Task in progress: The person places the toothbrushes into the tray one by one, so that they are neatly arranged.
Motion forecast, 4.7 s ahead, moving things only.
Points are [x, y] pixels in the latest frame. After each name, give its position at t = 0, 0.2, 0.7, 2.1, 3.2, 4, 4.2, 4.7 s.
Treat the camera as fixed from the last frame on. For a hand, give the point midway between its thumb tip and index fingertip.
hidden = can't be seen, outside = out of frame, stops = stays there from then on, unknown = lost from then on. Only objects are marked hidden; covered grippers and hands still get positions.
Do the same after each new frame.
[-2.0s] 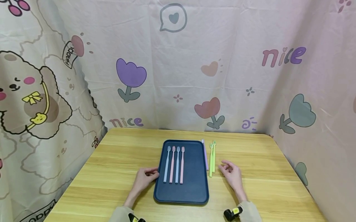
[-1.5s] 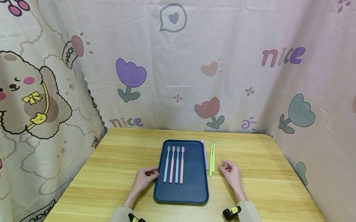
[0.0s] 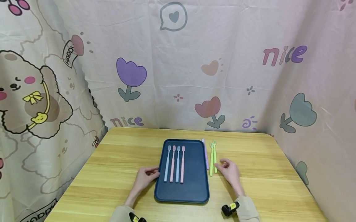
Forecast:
green toothbrush: [215, 157] [217, 159] [217, 159] [219, 164] [216, 160] [198, 161] [195, 162] [190, 162]
right hand: [215, 164] [216, 165] [216, 164] [218, 169] [213, 164] [194, 165] [191, 165] [186, 166]

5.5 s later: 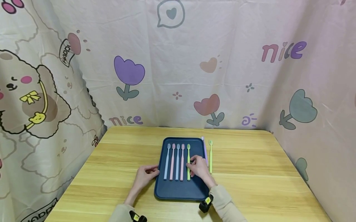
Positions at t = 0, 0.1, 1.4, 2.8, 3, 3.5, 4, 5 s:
right hand: [185, 164] [185, 163] [184, 163] [184, 164] [184, 163] [184, 163] [189, 161] [211, 157]

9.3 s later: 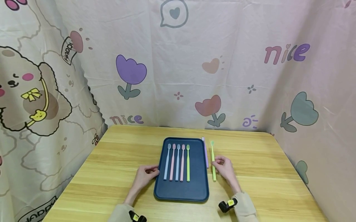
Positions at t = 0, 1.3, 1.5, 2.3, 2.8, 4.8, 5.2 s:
green toothbrush: [213, 161] [198, 162] [196, 163] stops
right hand: [211, 163] [194, 164] [192, 165] stops

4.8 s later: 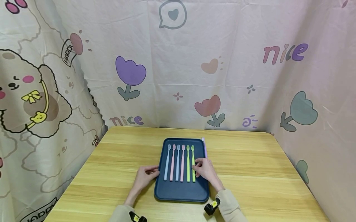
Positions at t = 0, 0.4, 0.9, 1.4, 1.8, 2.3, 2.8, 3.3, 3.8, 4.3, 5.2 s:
purple toothbrush: [206, 152] [206, 152] [206, 152] [206, 152] [206, 152] [206, 152] [206, 152] [206, 152] [206, 153] [206, 153] [214, 162]
right hand: [190, 165] [190, 165] [190, 165] [190, 165] [190, 165] [194, 162] [207, 158] [205, 159] [204, 159] [205, 159] [210, 166]

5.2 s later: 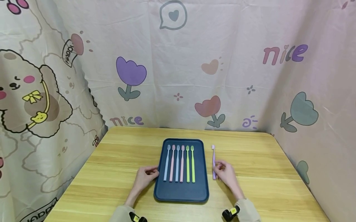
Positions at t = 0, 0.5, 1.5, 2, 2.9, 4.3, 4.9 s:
purple toothbrush: [214, 162] [214, 162] [215, 163] [215, 164] [210, 161] [199, 164] [199, 164]
right hand: [210, 167] [210, 164] [212, 166] [212, 166] [205, 164] [196, 167] [196, 166]

